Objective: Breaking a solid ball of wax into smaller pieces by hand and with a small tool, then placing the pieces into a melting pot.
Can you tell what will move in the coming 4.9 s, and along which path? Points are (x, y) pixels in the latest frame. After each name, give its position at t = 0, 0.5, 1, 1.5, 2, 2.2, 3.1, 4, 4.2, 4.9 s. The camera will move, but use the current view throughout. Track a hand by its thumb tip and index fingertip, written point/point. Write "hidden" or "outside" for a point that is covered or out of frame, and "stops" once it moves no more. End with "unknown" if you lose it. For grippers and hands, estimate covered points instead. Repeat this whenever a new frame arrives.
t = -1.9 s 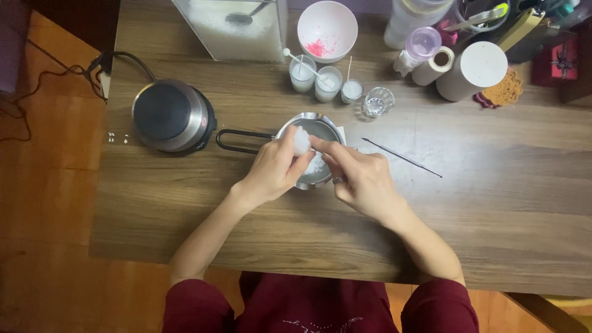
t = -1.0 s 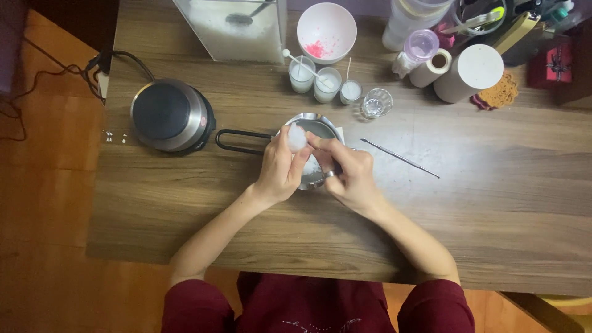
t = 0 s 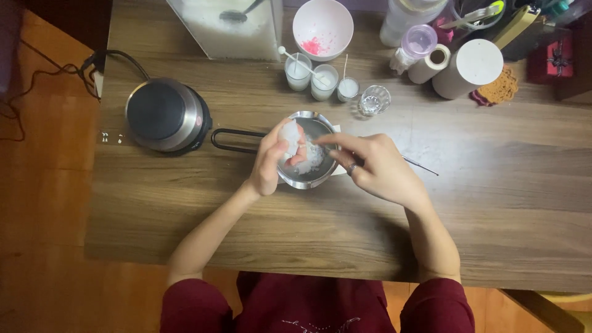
thin metal spatula tool: (359, 159) (363, 157) (352, 171) (351, 171) (351, 171) (347, 172) (363, 165) (348, 174) stops
left hand: (287, 141)/(305, 145) (290, 141)/(305, 139) (287, 144)/(304, 141) (285, 147)/(303, 145) (292, 155)/(298, 147) (293, 157)/(294, 145) (284, 143)/(302, 147) (300, 145)/(311, 124) (312, 150)/(317, 125) (310, 151)/(310, 133)
right hand: (336, 153)/(321, 144) (334, 150)/(323, 138) (321, 157)/(307, 135) (321, 158)/(306, 142) (316, 161)/(307, 152) (312, 160)/(306, 156) (332, 153)/(319, 147) (314, 162)/(304, 136) (316, 161)/(306, 136) (321, 164)/(310, 144)

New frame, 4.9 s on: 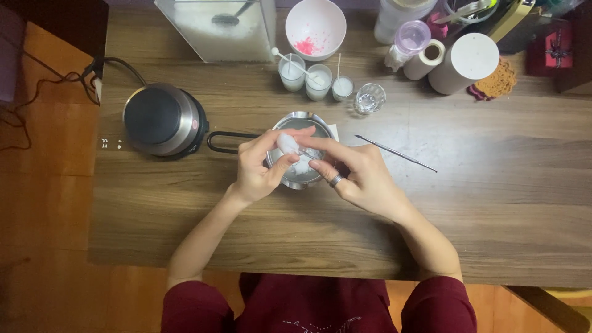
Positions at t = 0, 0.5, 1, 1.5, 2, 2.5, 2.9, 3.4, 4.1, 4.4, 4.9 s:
white wax lump: (288, 143) (288, 147) (290, 147) (287, 147) (291, 146) (296, 148) (296, 147) (292, 140) (289, 152) (291, 154) (296, 154)
thin metal spatula tool: (343, 174) (342, 173) (342, 171) (341, 172) (344, 172) (355, 171) (355, 171) (352, 172) (356, 179) (355, 182) (360, 191)
left hand: (302, 153)/(302, 135) (306, 154)/(299, 139) (306, 150)/(298, 139) (303, 152)/(295, 136) (307, 151)/(302, 137) (303, 158)/(302, 146) (304, 160)/(304, 153) (299, 147)/(305, 132) (277, 149)/(304, 151) (279, 154)/(306, 152) (286, 160)/(309, 143)
right hand: (313, 166)/(301, 146) (312, 163)/(301, 151) (308, 160)/(302, 152) (303, 158)/(299, 151) (308, 157)/(303, 153) (316, 158)/(315, 160) (314, 159)/(313, 161) (324, 163)/(307, 143) (334, 172)/(310, 153) (333, 173)/(317, 168) (352, 189)/(320, 154)

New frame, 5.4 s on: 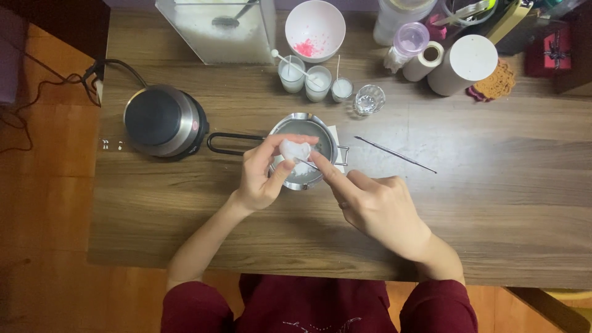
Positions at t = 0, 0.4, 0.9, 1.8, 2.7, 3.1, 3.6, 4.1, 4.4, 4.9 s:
white wax lump: (295, 151) (294, 153) (293, 160) (290, 152) (295, 164) (295, 157) (287, 157) (296, 144) stops
thin metal spatula tool: (355, 190) (356, 189) (355, 191) (357, 189) (354, 204) (347, 202) (343, 196) (348, 188) (359, 167) (363, 160)
left hand: (290, 159)/(304, 141) (290, 161)/(307, 147) (292, 168)/(306, 150) (291, 160)/(297, 144) (306, 168)/(303, 153) (302, 160)/(299, 145) (301, 160)/(291, 148) (305, 154)/(292, 145) (299, 157)/(296, 148) (297, 156)/(302, 147)
right hand: (343, 181)/(314, 158) (346, 186)/(314, 158) (339, 183)/(312, 163) (349, 184)/(318, 162) (346, 201)/(315, 170) (339, 192)/(313, 161) (338, 189)/(305, 157) (336, 174)/(315, 145) (343, 170)/(317, 147) (347, 166)/(324, 150)

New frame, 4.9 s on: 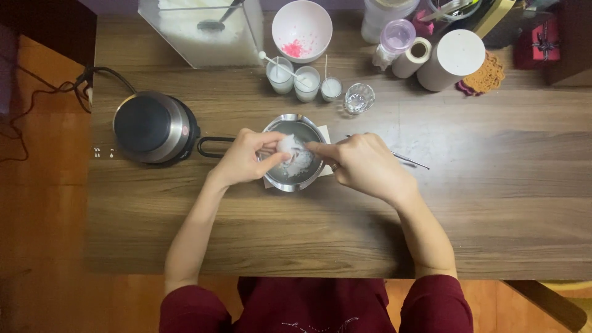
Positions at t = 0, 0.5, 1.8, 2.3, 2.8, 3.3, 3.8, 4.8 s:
white wax lump: (290, 146) (279, 137) (282, 155) (286, 145) (290, 145) (285, 144) (291, 140) (281, 136)
thin metal spatula tool: (353, 157) (345, 170) (350, 174) (348, 164) (362, 161) (358, 154) (341, 145) (340, 144)
left hand: (287, 156)/(292, 147) (285, 148)/(285, 134) (284, 166)/(284, 155) (285, 157)/(288, 146) (288, 150)/(289, 137) (290, 143)/(292, 135) (291, 151)/(289, 127) (281, 138)/(283, 123)
right hand: (338, 164)/(314, 149) (327, 169)/(300, 140) (332, 177)/(302, 150) (331, 162)/(310, 149) (346, 158)/(332, 152) (350, 152)/(349, 164) (293, 152)/(299, 131) (299, 154)/(298, 133)

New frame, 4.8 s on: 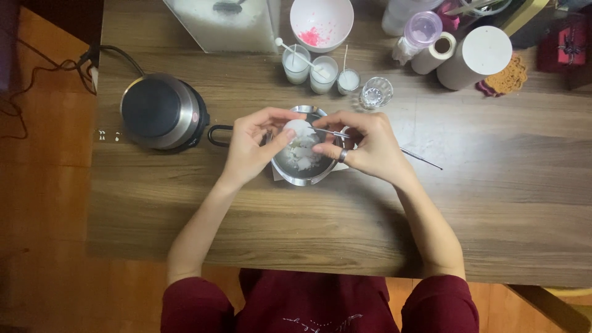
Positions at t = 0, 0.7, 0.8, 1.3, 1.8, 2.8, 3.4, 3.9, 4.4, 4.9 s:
white wax lump: (298, 129) (306, 141) (306, 141) (297, 135) (300, 141) (305, 147) (317, 143) (315, 140) (313, 145) (324, 142)
left hand: (298, 131)/(301, 115) (311, 145)/(308, 134) (311, 144)/(309, 136) (292, 143)/(297, 126) (299, 151)/(302, 134) (314, 164)/(312, 143) (303, 144)/(302, 139) (319, 154)/(315, 131) (295, 154)/(308, 136) (181, 148)/(118, 138)
right hand: (315, 149)/(316, 127) (315, 136)/(310, 136) (315, 138)/(309, 134) (320, 144)/(316, 140) (315, 138)/(316, 134) (324, 136)/(329, 134) (331, 139)/(334, 135) (325, 136)/(327, 132) (328, 142)/(333, 134) (342, 135)/(348, 136)

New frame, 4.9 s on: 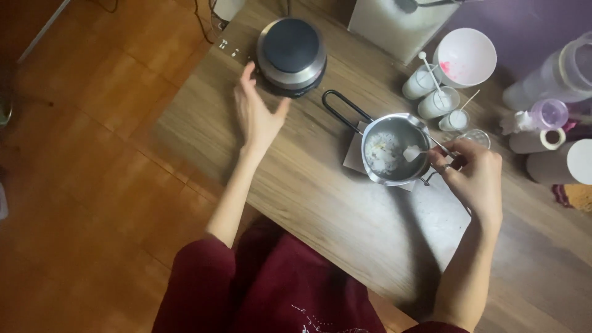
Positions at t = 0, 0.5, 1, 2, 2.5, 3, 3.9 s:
white wax lump: (412, 153) (400, 149) (401, 150) (397, 153) (400, 152) (401, 150) (383, 132)
thin metal spatula tool: (453, 157) (435, 172) (438, 157) (440, 154) (442, 155) (442, 153) (418, 137)
steel melting pot with black handle: (397, 149) (397, 149) (397, 149) (397, 149) (397, 149) (397, 149) (357, 132)
left hand: (285, 100)/(251, 65) (288, 94)/(221, 63) (288, 97)/(222, 65) (286, 97)/(222, 67) (289, 97)/(225, 66) (326, 121)/(336, 95) (310, 137)/(310, 121)
right hand: (433, 154)/(437, 157) (414, 145)/(419, 148) (415, 147)/(419, 148) (411, 149)/(419, 151) (412, 149)/(418, 152) (414, 147)/(419, 144) (394, 126)/(398, 123)

